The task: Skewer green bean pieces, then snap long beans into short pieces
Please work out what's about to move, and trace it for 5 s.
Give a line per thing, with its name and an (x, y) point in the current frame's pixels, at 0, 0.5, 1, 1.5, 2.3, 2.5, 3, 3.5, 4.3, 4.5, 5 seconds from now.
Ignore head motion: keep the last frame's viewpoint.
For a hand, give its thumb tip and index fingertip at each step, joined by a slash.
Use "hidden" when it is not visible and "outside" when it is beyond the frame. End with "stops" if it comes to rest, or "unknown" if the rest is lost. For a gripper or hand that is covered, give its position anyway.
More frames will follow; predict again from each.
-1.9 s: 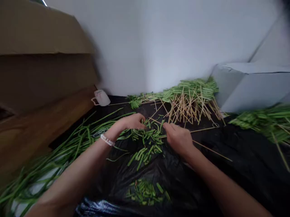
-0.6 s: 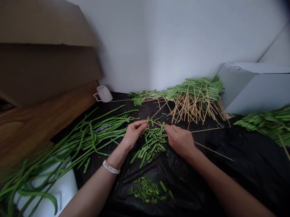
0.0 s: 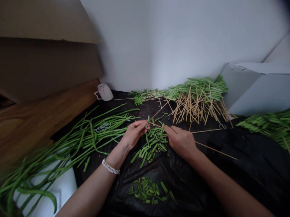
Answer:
bamboo skewer: (193, 141) (194, 142) (195, 145) (195, 145) (196, 146) (193, 147) (197, 148) (192, 147) (193, 145) stops
green bean piece: (148, 121) (148, 122) (149, 124) (149, 124) (150, 125) (150, 127) (152, 126) (160, 128) stops
left hand: (149, 123)/(149, 123) (148, 124)/(147, 123) (150, 126)/(148, 126) (150, 127)/(149, 126) (151, 127)/(151, 128) (152, 127)/(151, 128) (152, 127)/(152, 128) (162, 133)/(161, 131) (149, 129)/(148, 129) (149, 124)/(148, 122) (149, 124)/(150, 123)
right hand: (170, 132)/(164, 127) (169, 133)/(163, 129) (170, 135)/(164, 134) (170, 135)/(164, 134) (170, 135)/(166, 137) (168, 135)/(165, 139) (169, 136)/(165, 138) (165, 134)/(164, 137) (170, 134)/(164, 131) stops

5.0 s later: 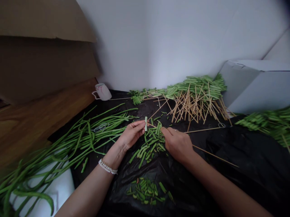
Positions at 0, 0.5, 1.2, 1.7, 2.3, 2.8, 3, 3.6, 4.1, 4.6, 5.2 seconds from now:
pale green bean piece: (146, 124) (145, 124) (146, 125) (149, 126) (158, 126) (157, 127) (157, 127) (157, 127) (156, 128) stops
green bean piece: hidden hidden hidden hidden hidden hidden hidden (145, 120) (145, 123) (144, 125) (143, 127)
right hand: (167, 134)/(161, 130) (168, 134)/(162, 132) (167, 135)/(162, 135) (166, 136)/(161, 135) (168, 132)/(163, 130) (167, 133)/(163, 131) (167, 133)/(162, 131) (167, 133)/(162, 131) (166, 133)/(161, 131) (166, 133)/(162, 132) (166, 136)/(162, 135)

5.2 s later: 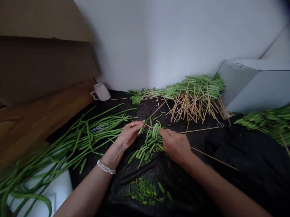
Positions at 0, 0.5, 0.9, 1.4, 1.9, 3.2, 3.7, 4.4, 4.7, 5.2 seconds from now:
curved green bean piece: (158, 131) (158, 131) (158, 131) (158, 132) (157, 133) (162, 126) (163, 125) (159, 130) stops
green bean piece: (156, 130) (156, 130) (156, 131) (156, 131) (155, 132) (160, 125) (161, 124) (157, 129) stops
pale green bean piece: (155, 130) (154, 130) (154, 130) (154, 131) (153, 131) (158, 125) (159, 123) (155, 129) stops
green bean piece: (142, 127) (143, 126) (145, 128) (146, 130) (151, 131) (156, 124) (157, 123) (153, 128) stops
green bean piece: hidden hidden hidden hidden hidden hidden (150, 126) (142, 124) stops
left hand: (145, 124)/(144, 124) (145, 124)/(144, 125) (148, 126)/(147, 128) (149, 127)/(149, 128) (152, 129)/(151, 130) (158, 144)/(156, 143) (151, 129)/(150, 127) (144, 123)/(145, 122) stops
right hand: (165, 136)/(161, 135) (164, 136)/(160, 135) (164, 137)/(160, 136) (164, 137)/(159, 136) (164, 137)/(159, 137) (168, 130)/(164, 129) (168, 129)/(164, 126) (165, 134)/(161, 133) stops

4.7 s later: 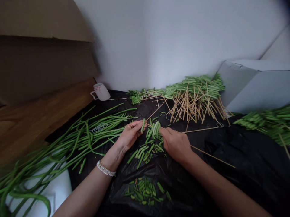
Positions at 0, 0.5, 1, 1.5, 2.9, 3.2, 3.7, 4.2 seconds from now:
green bean piece: (143, 125) (143, 125) (144, 126) (144, 128) (149, 130) (148, 131) (142, 128) (144, 125)
left hand: (145, 123)/(146, 122) (145, 124)/(146, 122) (147, 125)/(147, 125) (146, 126)/(145, 125) (151, 128)/(151, 129) (151, 129)/(150, 130) (146, 124)/(144, 125) (145, 124)/(144, 122)

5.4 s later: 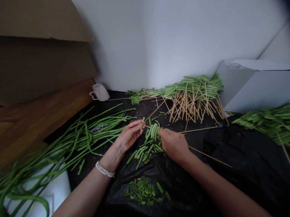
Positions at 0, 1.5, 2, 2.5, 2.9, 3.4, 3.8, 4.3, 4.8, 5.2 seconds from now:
green bean piece: (151, 130) (151, 131) (151, 131) (153, 127) (156, 126) (154, 126) (152, 129) stops
green bean piece: (143, 124) (145, 125) (147, 127) (151, 126) (154, 124) (152, 125) (149, 128) stops
left hand: (143, 125)/(142, 121) (146, 127)/(145, 126) (148, 128)/(147, 128) (148, 127)/(148, 127) (151, 139)/(145, 139) (148, 130)/(145, 131) (142, 124)/(141, 122) (143, 126)/(143, 121) (141, 125)/(140, 122) (142, 126)/(140, 122)
right hand: (163, 135)/(160, 137) (162, 137)/(159, 139) (162, 137)/(159, 139) (164, 134)/(160, 133) (167, 132)/(164, 132) (165, 132)/(162, 132) (163, 135)/(160, 136) stops

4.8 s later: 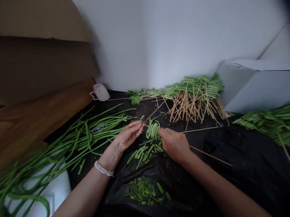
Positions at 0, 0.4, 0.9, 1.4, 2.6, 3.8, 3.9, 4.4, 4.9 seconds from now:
green bean piece: (142, 119) (142, 120) (145, 122) (145, 123) (151, 124) (149, 125) (149, 126) stops
green bean piece: hidden hidden hidden hidden hidden (138, 119) (139, 120) (142, 123) (142, 124)
left hand: (142, 125)/(140, 122) (142, 125)/(141, 122) (144, 126)/(143, 124) (146, 127)/(145, 127) (132, 126)/(138, 125) (139, 122)/(137, 121) (141, 123)/(141, 122) stops

